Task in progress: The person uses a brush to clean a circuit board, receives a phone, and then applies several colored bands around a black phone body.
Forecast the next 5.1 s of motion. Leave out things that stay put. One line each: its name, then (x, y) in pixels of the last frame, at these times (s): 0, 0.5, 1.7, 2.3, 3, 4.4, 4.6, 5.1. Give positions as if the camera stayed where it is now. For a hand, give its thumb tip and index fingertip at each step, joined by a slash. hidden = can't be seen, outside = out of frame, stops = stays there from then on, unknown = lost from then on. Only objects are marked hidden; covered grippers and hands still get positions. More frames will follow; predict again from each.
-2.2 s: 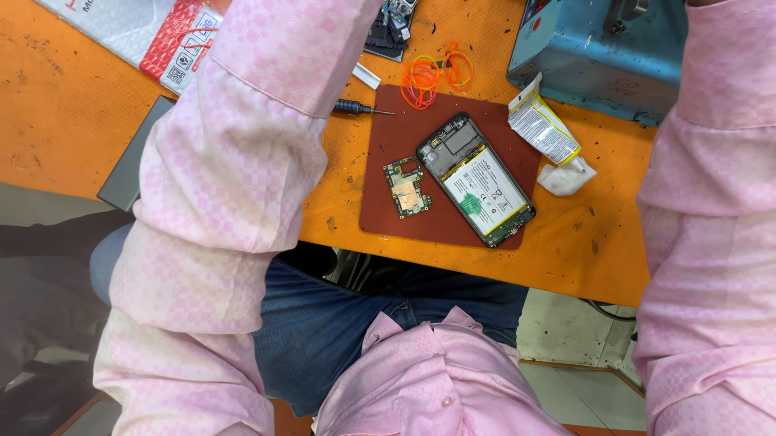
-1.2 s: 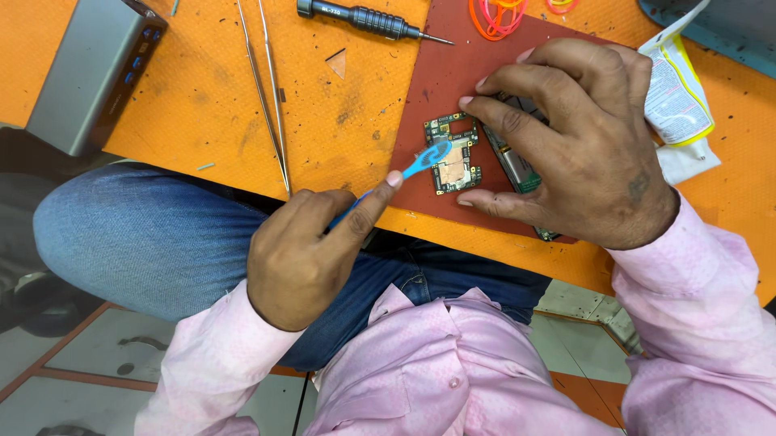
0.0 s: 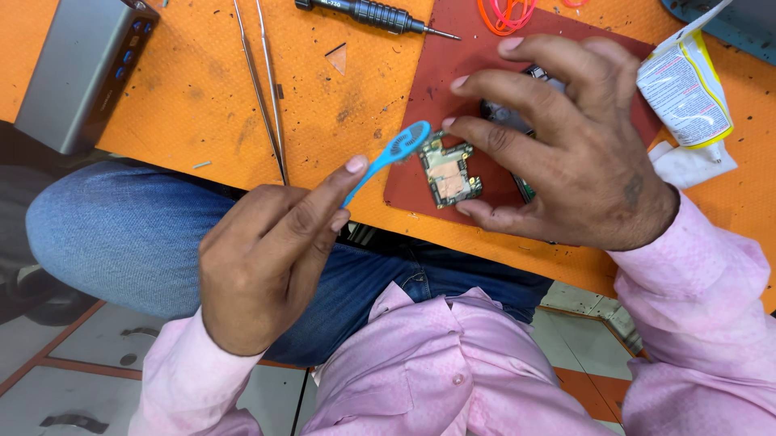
blue toothbrush: (377, 166) (406, 151) (399, 191) (422, 160) (430, 141) (428, 144) (434, 141) (430, 132)
small phone circuit board with copper shield: (447, 170) (442, 169) (426, 163) (426, 161) (429, 161) stops
left hand: (341, 222)/(360, 173) (344, 204)/(395, 159) (369, 225)/(369, 187) (370, 234)/(410, 170) (387, 200)/(416, 150) (394, 196)/(420, 145) (399, 194)/(422, 139) (397, 190)/(420, 138)
right hand: (468, 204)/(459, 132) (447, 213)/(447, 183) (448, 193)/(438, 166) (453, 195)/(437, 168) (448, 201)/(438, 171) stops

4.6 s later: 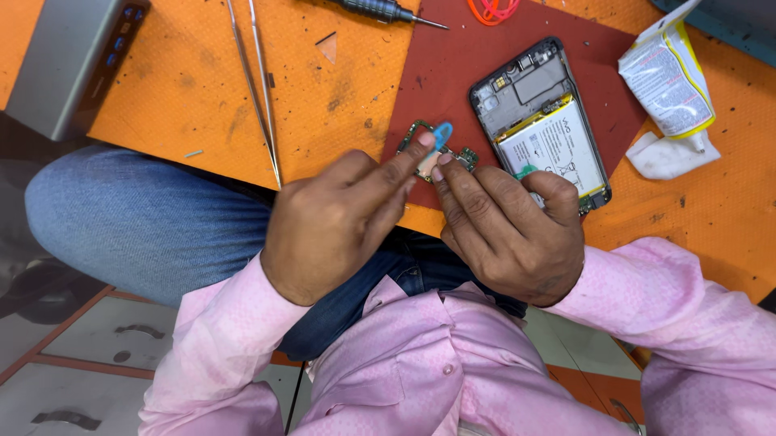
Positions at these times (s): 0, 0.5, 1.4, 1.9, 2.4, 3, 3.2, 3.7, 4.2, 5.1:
blue toothbrush: (438, 137) (434, 128) (431, 137) (434, 138) (430, 143) (440, 139) (448, 148) (450, 149) (453, 144) (456, 142)
left hand: (402, 189)/(426, 135) (400, 185)/(424, 134) (396, 187)/(423, 134) (396, 190)/(422, 138) (390, 192)/(416, 139) (404, 192)/(435, 144) (403, 194)/(435, 145) (403, 192)/(434, 149) (402, 187)/(442, 139) (407, 190)/(445, 146)

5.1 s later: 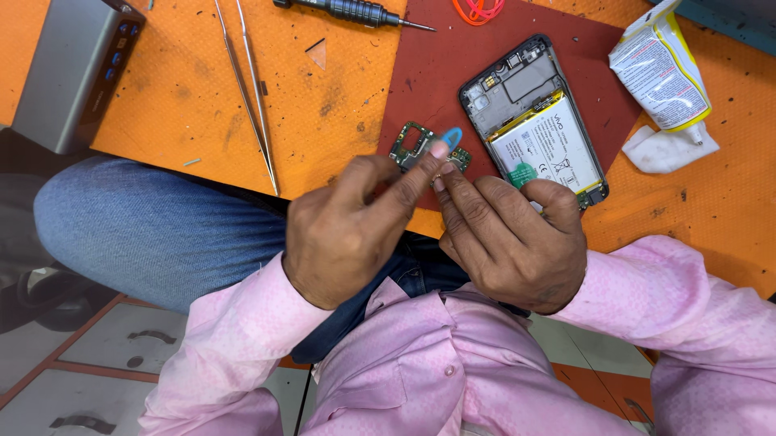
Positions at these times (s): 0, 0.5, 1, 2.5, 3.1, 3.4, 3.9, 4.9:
blue toothbrush: (449, 142) (449, 142) (445, 143) (423, 129) (430, 125) (429, 125) (427, 142) (394, 145)
left hand: (403, 192)/(437, 146) (403, 190)/(436, 144) (397, 190)/(430, 147) (391, 181)/(416, 136) (402, 182)/(424, 135) (401, 182)/(422, 136) (402, 186)/(421, 143) (369, 192)/(382, 152)

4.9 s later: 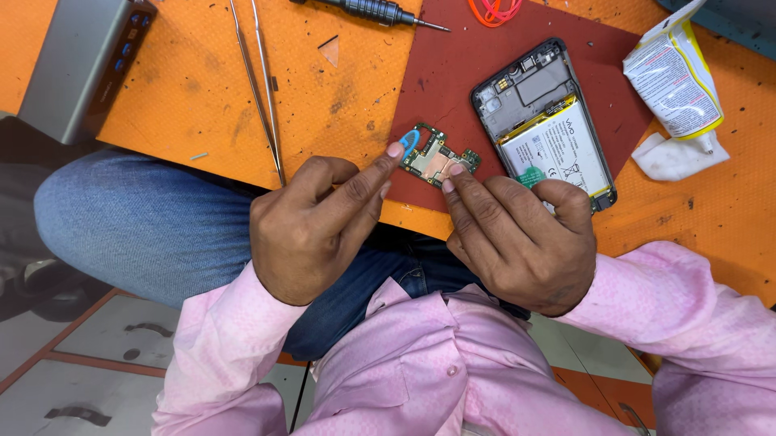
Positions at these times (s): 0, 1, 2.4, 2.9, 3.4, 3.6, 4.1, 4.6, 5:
blue toothbrush: (406, 144) (390, 142) (353, 137) (387, 154) (426, 125) (418, 114) (419, 135) (425, 139) (421, 121)
small phone circuit board with copper shield: (436, 159) (436, 159) (442, 156) (437, 141) (438, 144) stops
left hand: (379, 190)/(395, 151) (372, 188)/(382, 150) (349, 162)/(342, 114) (384, 173)/(386, 130) (397, 178)/(415, 134) (397, 174)/(415, 132) (390, 185)/(411, 138) (389, 186)/(408, 143) (391, 177)/(410, 135)
right hand: (462, 213)/(455, 182) (464, 212)/(455, 183) (466, 194)/(412, 123) (434, 210)/(460, 129) (433, 200)/(452, 153) (440, 195)/(452, 152) stops

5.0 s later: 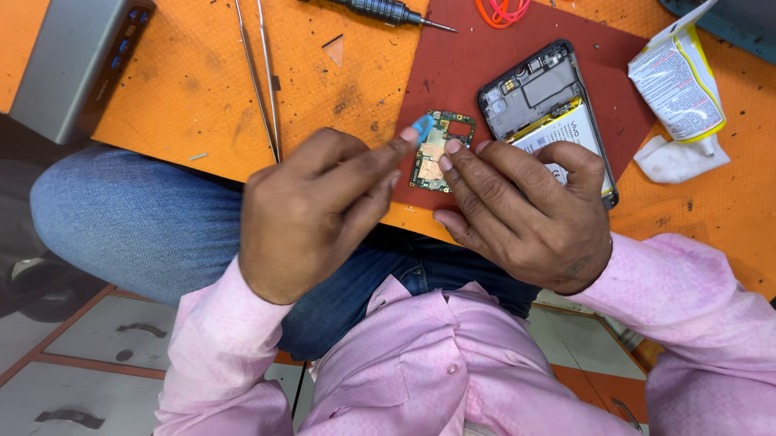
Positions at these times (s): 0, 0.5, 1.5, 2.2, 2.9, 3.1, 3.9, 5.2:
blue toothbrush: (420, 128) (418, 115) (429, 114) (425, 107) (414, 138) (418, 164) (412, 167) (407, 174)
left hand: (389, 183)/(409, 142) (392, 168)/(405, 127) (397, 166)/(418, 122) (393, 164)/(418, 120) (393, 185)/(405, 146) (392, 205)/(407, 168) (390, 212)/(407, 179) (389, 220)/(403, 184)

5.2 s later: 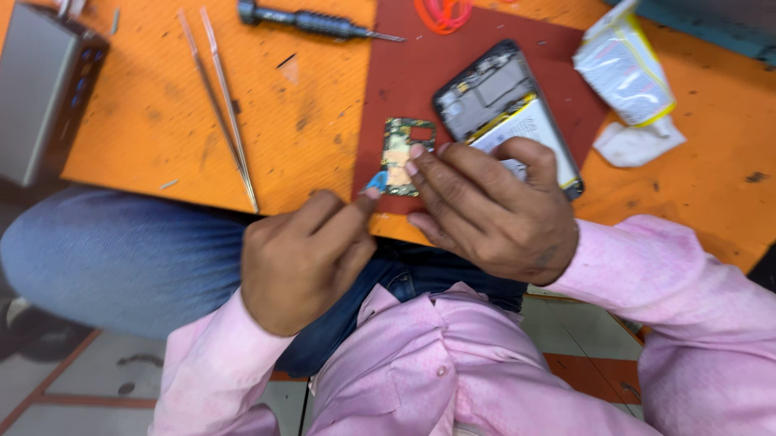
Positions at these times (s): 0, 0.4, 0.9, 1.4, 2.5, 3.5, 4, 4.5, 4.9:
blue toothbrush: (377, 183) (380, 191) (382, 182) (364, 196) (345, 191) (255, 213) (301, 116) (211, 78) (87, 115)
left hand: (365, 229)/(373, 193) (362, 233)/(372, 203) (362, 223)/(371, 190) (363, 220)/(368, 187) (329, 245)/(333, 196) (263, 227)/(245, 193) (304, 136)/(282, 95) (224, 91)/(178, 47) (108, 118)/(52, 88)
right hand: (415, 206)/(415, 164) (420, 213)/(421, 166) (418, 207)/(421, 169) (758, 94)/outside outside outside outside outside outside

